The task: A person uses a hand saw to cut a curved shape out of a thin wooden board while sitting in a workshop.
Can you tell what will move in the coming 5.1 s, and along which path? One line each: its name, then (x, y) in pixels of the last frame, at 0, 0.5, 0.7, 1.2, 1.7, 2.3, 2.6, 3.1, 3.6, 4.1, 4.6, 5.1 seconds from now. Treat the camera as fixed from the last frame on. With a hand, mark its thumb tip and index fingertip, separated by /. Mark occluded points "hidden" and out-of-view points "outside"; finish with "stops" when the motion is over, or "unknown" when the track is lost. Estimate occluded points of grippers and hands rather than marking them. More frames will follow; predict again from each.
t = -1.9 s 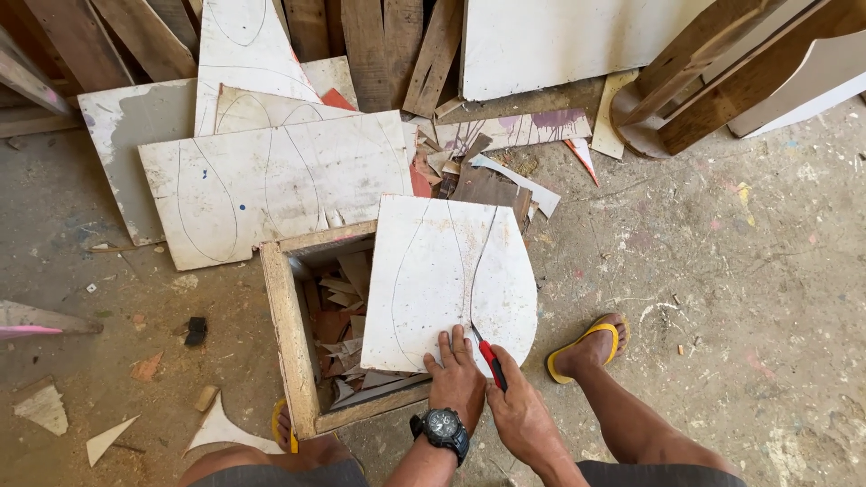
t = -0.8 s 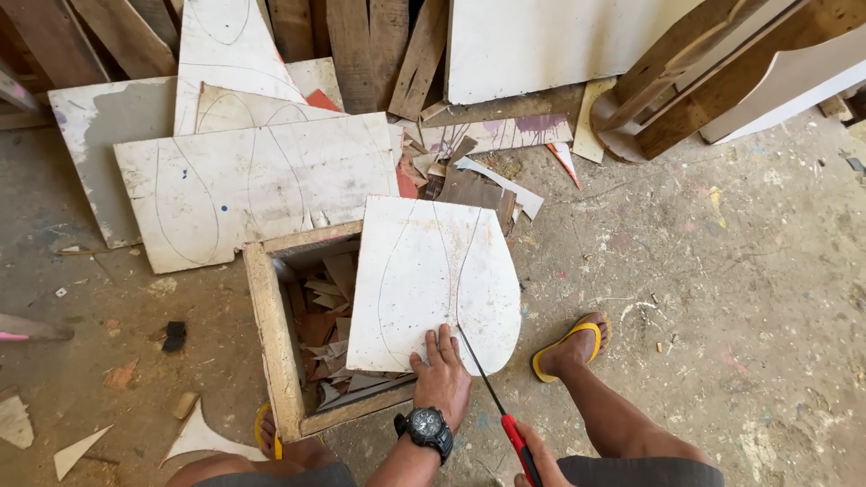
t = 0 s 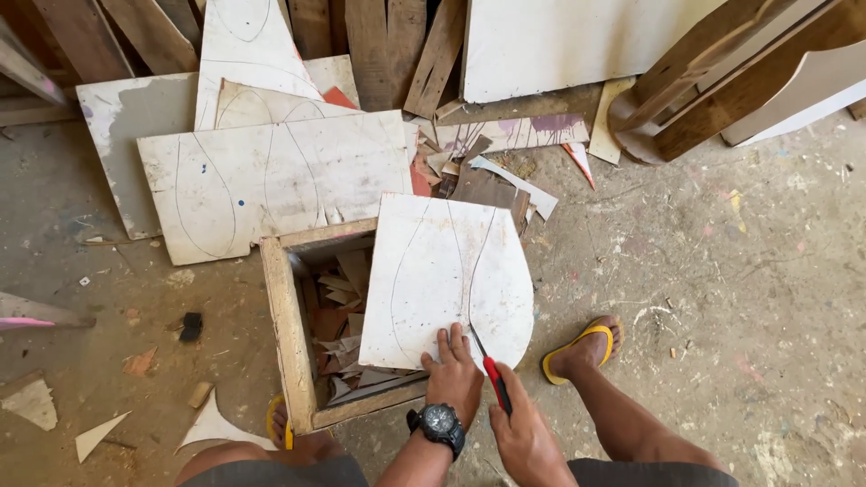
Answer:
white thin board with one rounded edge and drawn curves: (442, 280) (441, 277) (442, 280) (448, 270) (445, 267) (445, 267) (450, 261) (439, 272) (438, 272) (445, 270) (458, 269) (445, 264)
hand saw with red and black handle: (491, 369) (518, 420) (490, 368) (489, 359) (487, 356) (489, 354) (489, 354) (488, 360) (489, 362) (489, 360) stops
left hand: (465, 372)/(463, 336) (459, 365)/(462, 330) (459, 365)/(460, 332) (447, 353)/(461, 321) (457, 363)/(464, 329) (474, 371)/(463, 334) (469, 361)/(465, 341) (457, 370)/(438, 362) (469, 364)/(437, 393) (463, 342)/(443, 384) (467, 339)/(458, 365) (456, 332)/(435, 337)
right hand: (492, 401)/(494, 361) (522, 459)/(525, 417) (498, 400)/(494, 359) (490, 387)/(492, 348) (490, 385)/(487, 348) (492, 384)/(490, 348) (492, 386)/(491, 350) (491, 393)/(492, 351) (491, 396)/(491, 354) (491, 391)/(492, 348) stops

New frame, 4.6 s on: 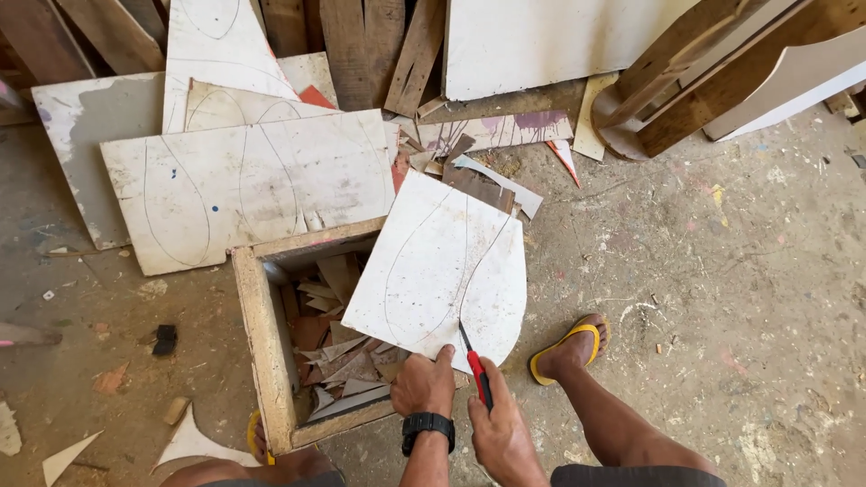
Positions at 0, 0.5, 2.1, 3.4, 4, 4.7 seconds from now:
hand saw with red and black handle: (475, 364) (474, 361) (500, 416) (473, 358) (489, 390) (475, 366)
left hand: (451, 344)/(442, 371) (437, 338)/(418, 343) (437, 339)/(426, 353) (438, 334)/(427, 352) (438, 334)/(428, 346) (440, 337)/(426, 340)
right hand: (475, 391)/(481, 355) (476, 395)/(480, 354) (510, 468)/(510, 424) (474, 387)/(476, 353) (495, 432)/(503, 390) (475, 394)/(479, 355)

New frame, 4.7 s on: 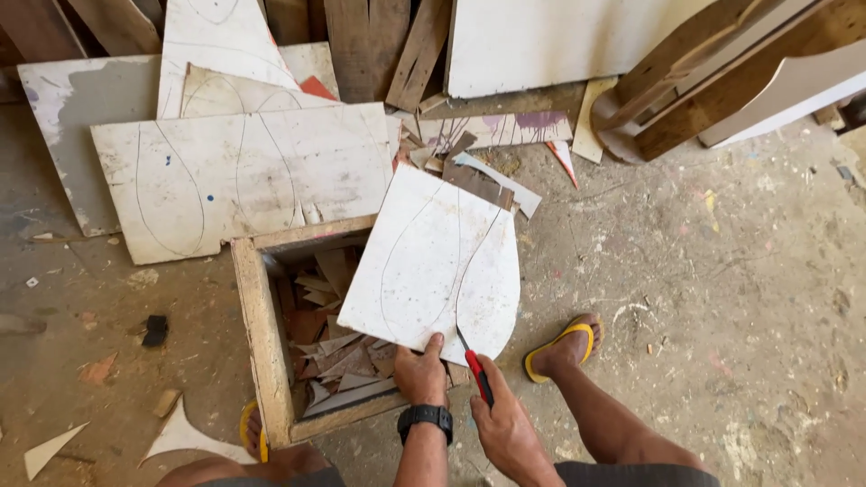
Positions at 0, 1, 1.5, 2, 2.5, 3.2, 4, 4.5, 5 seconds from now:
hand saw with red and black handle: (475, 365) (470, 355) (470, 345) (493, 392) (490, 393) (475, 365) (467, 364) (473, 357) (501, 427)
right hand: (475, 394)/(478, 355) (467, 372)/(475, 348) (470, 365)/(474, 340) (499, 433)/(507, 399) (495, 430)/(505, 398) (477, 394)/(480, 358) (461, 390)/(475, 355) (473, 385)/(471, 357) (492, 433)/(499, 390)

